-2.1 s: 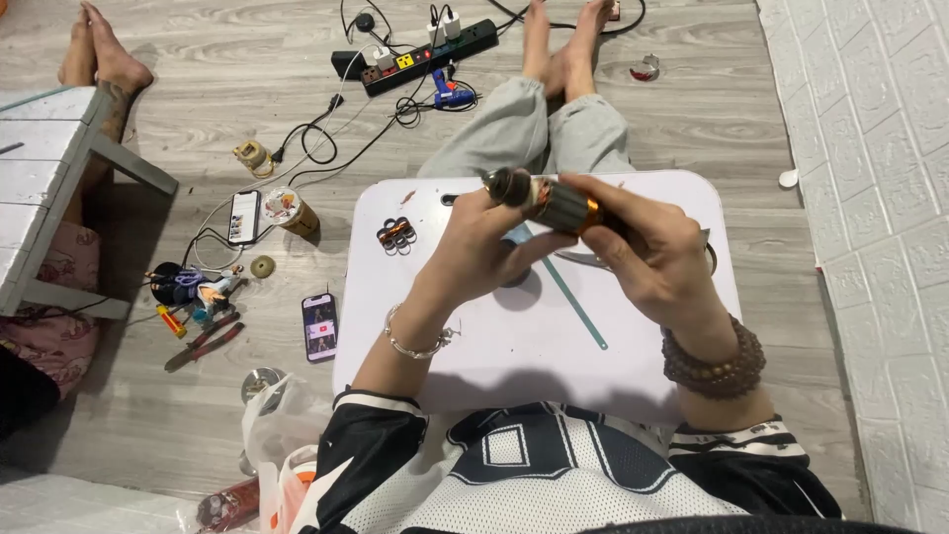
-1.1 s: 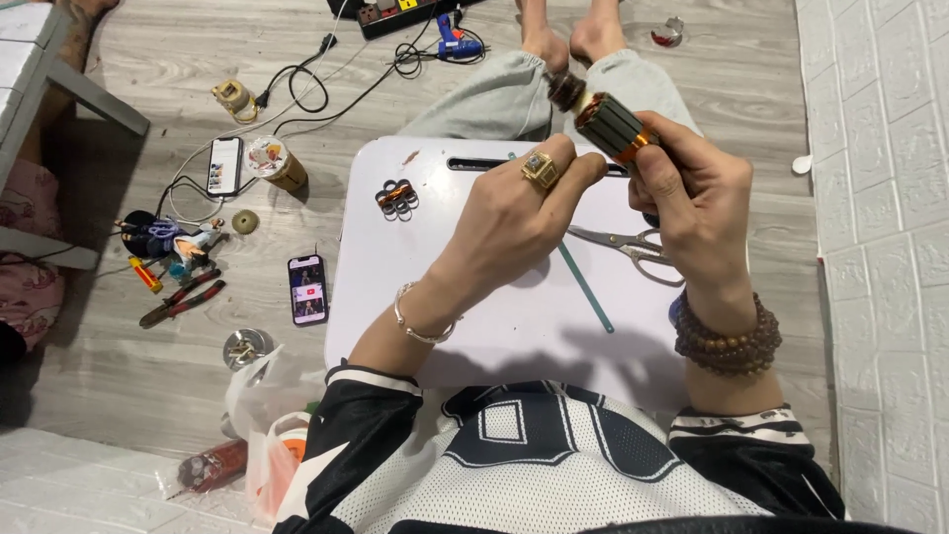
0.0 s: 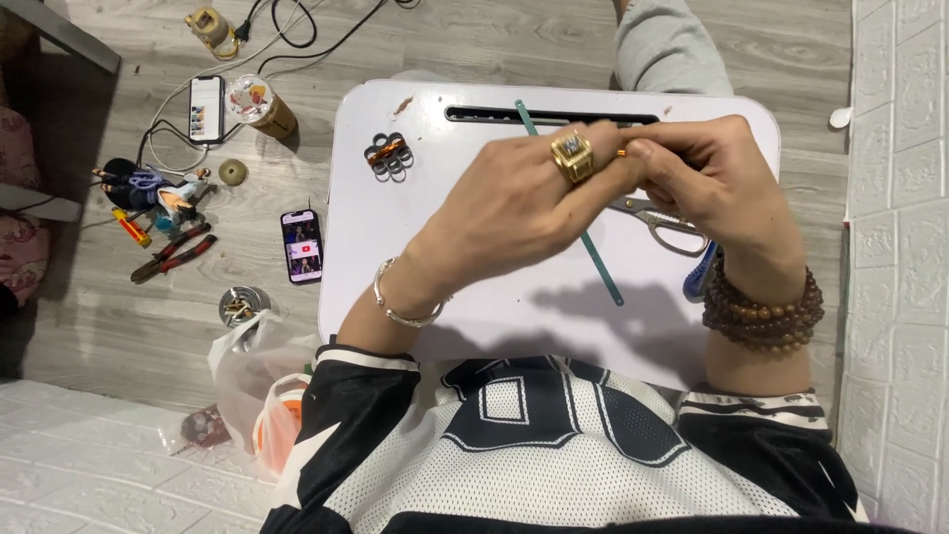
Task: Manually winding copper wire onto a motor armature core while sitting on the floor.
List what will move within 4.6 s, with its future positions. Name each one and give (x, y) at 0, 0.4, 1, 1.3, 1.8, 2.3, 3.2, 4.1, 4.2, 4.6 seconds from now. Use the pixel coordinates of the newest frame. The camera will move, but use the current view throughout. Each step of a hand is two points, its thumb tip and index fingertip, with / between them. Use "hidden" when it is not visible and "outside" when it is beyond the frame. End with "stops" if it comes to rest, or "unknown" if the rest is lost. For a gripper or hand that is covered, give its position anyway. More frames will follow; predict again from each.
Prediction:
motor armature with copper windings: (615, 153) (588, 195) (593, 197) (600, 193) (607, 213) (615, 204) (687, 111) (637, 135) (639, 144) (618, 195)
left hand: (624, 171)/(639, 154) (600, 146)/(593, 144) (613, 148)/(598, 143) (613, 160)/(599, 158) (623, 139)/(610, 136) (636, 128)/(625, 121) (657, 144)/(654, 141) (638, 154)/(618, 161) (649, 160)/(619, 160) (639, 168)/(625, 162)
right hand: (637, 150)/(607, 142) (617, 191)/(594, 169) (624, 194)/(602, 182) (621, 192)/(618, 199) (640, 214)/(618, 192) (635, 229)/(624, 182) (698, 149)/(707, 95) (644, 161)/(651, 146) (642, 171)/(645, 148) (641, 209)/(629, 189)

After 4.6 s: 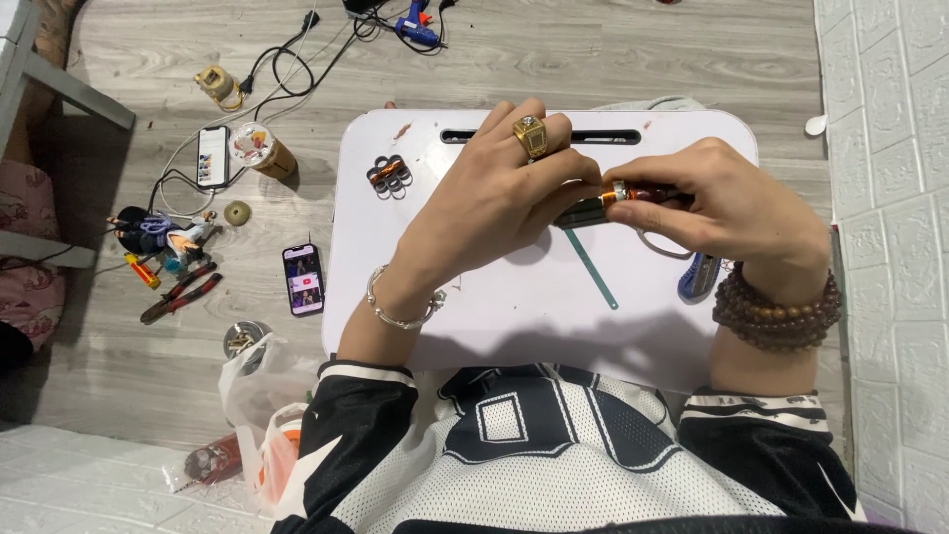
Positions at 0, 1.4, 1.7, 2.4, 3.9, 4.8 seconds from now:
motor armature with copper windings: (590, 206) (608, 193) (641, 121) (624, 117) (588, 217) (586, 231)
left hand: (600, 178)/(587, 173) (596, 164)/(602, 166) (605, 147)/(604, 132) (603, 146)/(612, 147) (590, 174)/(586, 174) (586, 179)/(586, 179)
right hand: (612, 217)/(601, 201) (640, 214)/(627, 168) (679, 130)/(653, 109) (658, 121)/(636, 116) (617, 229)/(605, 199) (615, 249)/(601, 201)

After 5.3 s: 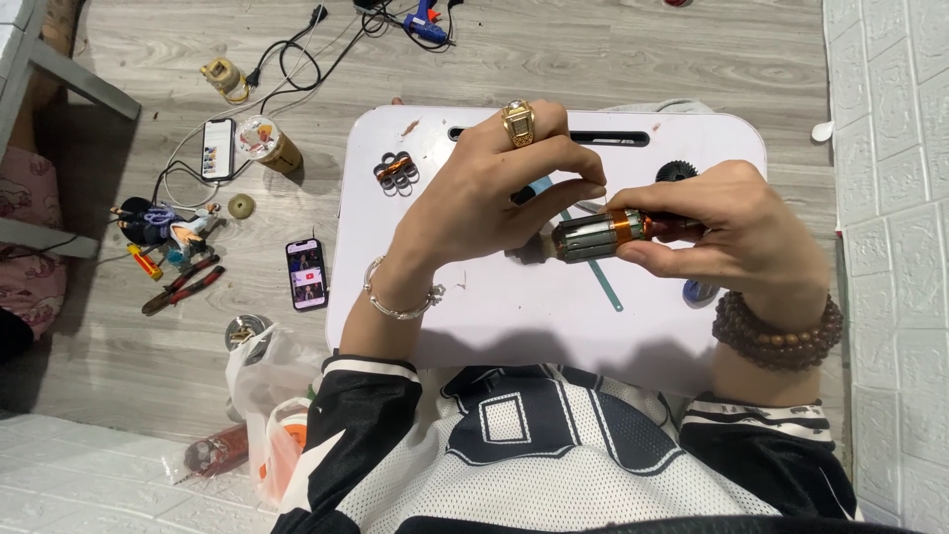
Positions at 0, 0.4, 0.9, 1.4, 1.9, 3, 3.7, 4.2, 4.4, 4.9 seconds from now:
motor armature with copper windings: (593, 236) (601, 234) (659, 147) (658, 113) (631, 119) (616, 150) (599, 196) (598, 201) (599, 205) (604, 213)
left hand: (596, 177)/(591, 175) (603, 180)/(591, 172) (618, 153)/(627, 131) (628, 150)/(624, 148) (617, 141)/(620, 146) (619, 158)/(619, 156) (609, 155)/(600, 161) (601, 146)/(594, 154) stops
right hand: (620, 253)/(609, 207) (632, 246)/(618, 203) (702, 147)/(673, 128) (705, 112)/(666, 123) (660, 112)/(646, 130) (630, 141)/(626, 159) (617, 192)/(612, 195) (619, 199)/(616, 204) (621, 203)/(617, 207) (633, 216)/(624, 196)

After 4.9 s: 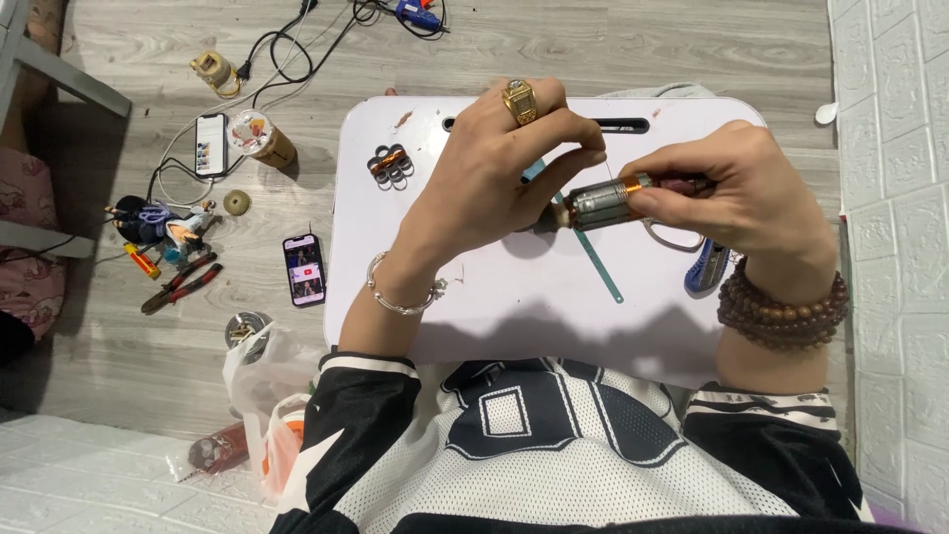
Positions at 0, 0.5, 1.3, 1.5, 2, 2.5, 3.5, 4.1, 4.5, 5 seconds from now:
motor armature with copper windings: (603, 203) (614, 231) (608, 229) (624, 213) (658, 110) (628, 111) (612, 162) (601, 197) (604, 220) (601, 223)
left hand: (599, 141)/(589, 143) (610, 177)/(602, 171) (605, 181)/(603, 171) (609, 182)/(609, 171) (617, 145)/(614, 141) (607, 135)/(607, 142) (596, 131)/(588, 150) (611, 162)/(603, 166) (605, 188)/(606, 184) (601, 180)/(598, 180)
right hand: (633, 205)/(624, 185) (640, 262)/(625, 203) (627, 266)/(630, 196) (632, 248)/(638, 179) (694, 133)/(666, 103) (649, 120)/(647, 117) (617, 173)/(627, 183) (628, 213)/(616, 187) (632, 241)/(622, 199) (628, 246)/(618, 196)

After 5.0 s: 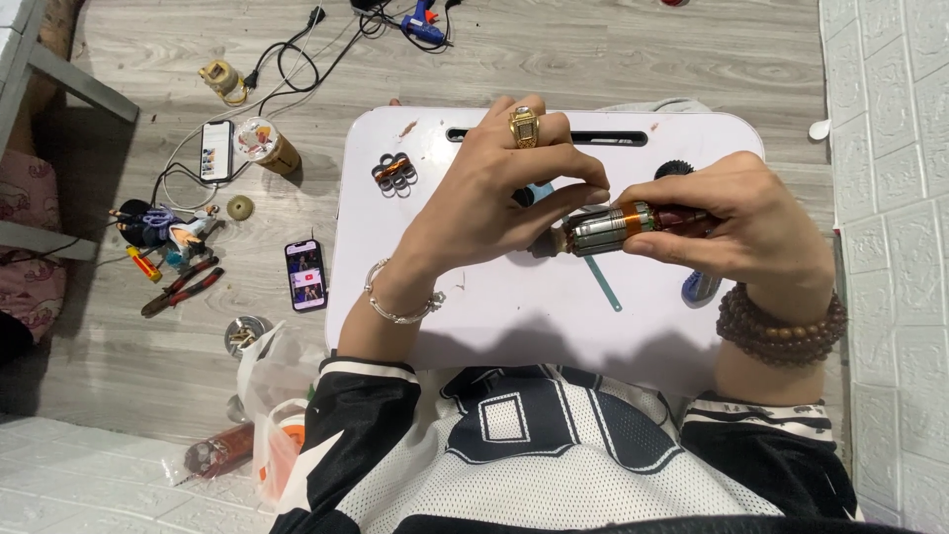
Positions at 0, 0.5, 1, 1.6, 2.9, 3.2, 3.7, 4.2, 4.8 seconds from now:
motor armature with copper windings: (602, 230) (594, 228) (605, 239) (655, 181) (630, 157) (629, 161) (619, 165) (614, 204) (617, 215)
left hand: (603, 187)/(600, 188) (598, 186)/(597, 179) (603, 191)/(603, 180) (611, 176)/(618, 153) (614, 145)/(606, 161) (623, 152)/(605, 166) (610, 146)/(601, 157) (611, 162)/(605, 170) (616, 180)/(609, 175)
right hand: (629, 252)/(618, 204) (622, 252)/(612, 205) (636, 258)/(626, 207) (697, 212)/(668, 159) (640, 155)/(645, 168) (633, 164)/(640, 176) (630, 168)/(641, 184) (637, 208)/(628, 201) (647, 225)/(636, 196)

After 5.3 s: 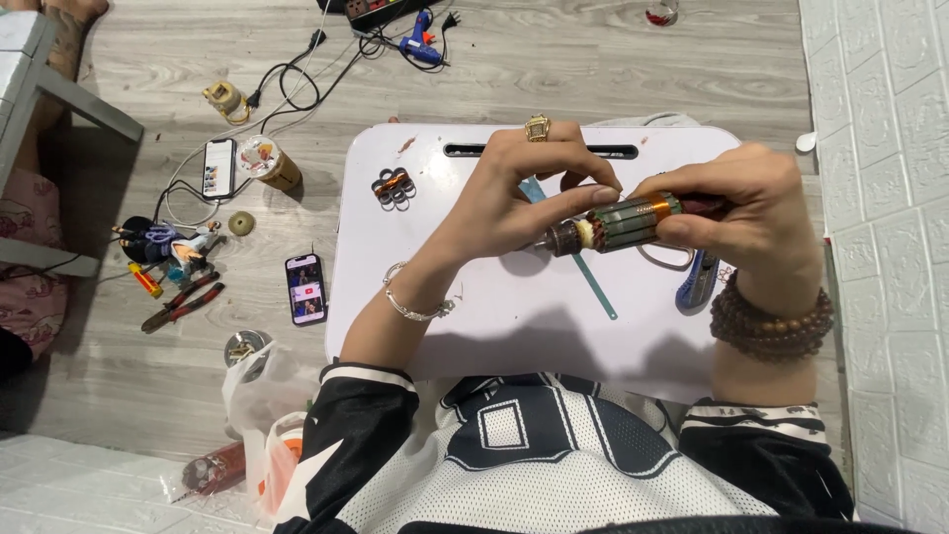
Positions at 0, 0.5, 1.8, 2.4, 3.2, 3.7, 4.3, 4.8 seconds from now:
motor armature with copper windings: (626, 223) (639, 112) (599, 136) (595, 176) (601, 207) (606, 216) (624, 98) (614, 97)
left hand: (612, 194)/(613, 189) (603, 143)/(610, 139) (592, 150)/(599, 155) (592, 152)/(587, 162) (594, 177)/(592, 181) (600, 184)/(602, 183) (594, 126)/(596, 129) (595, 132)/(599, 134)
right hand: (652, 228)/(638, 191) (682, 102)/(666, 161) (615, 124)/(612, 135) (606, 174)/(606, 189) (621, 209)/(617, 192) (631, 219)/(620, 187) (657, 84)/(658, 147) (639, 86)/(621, 106)

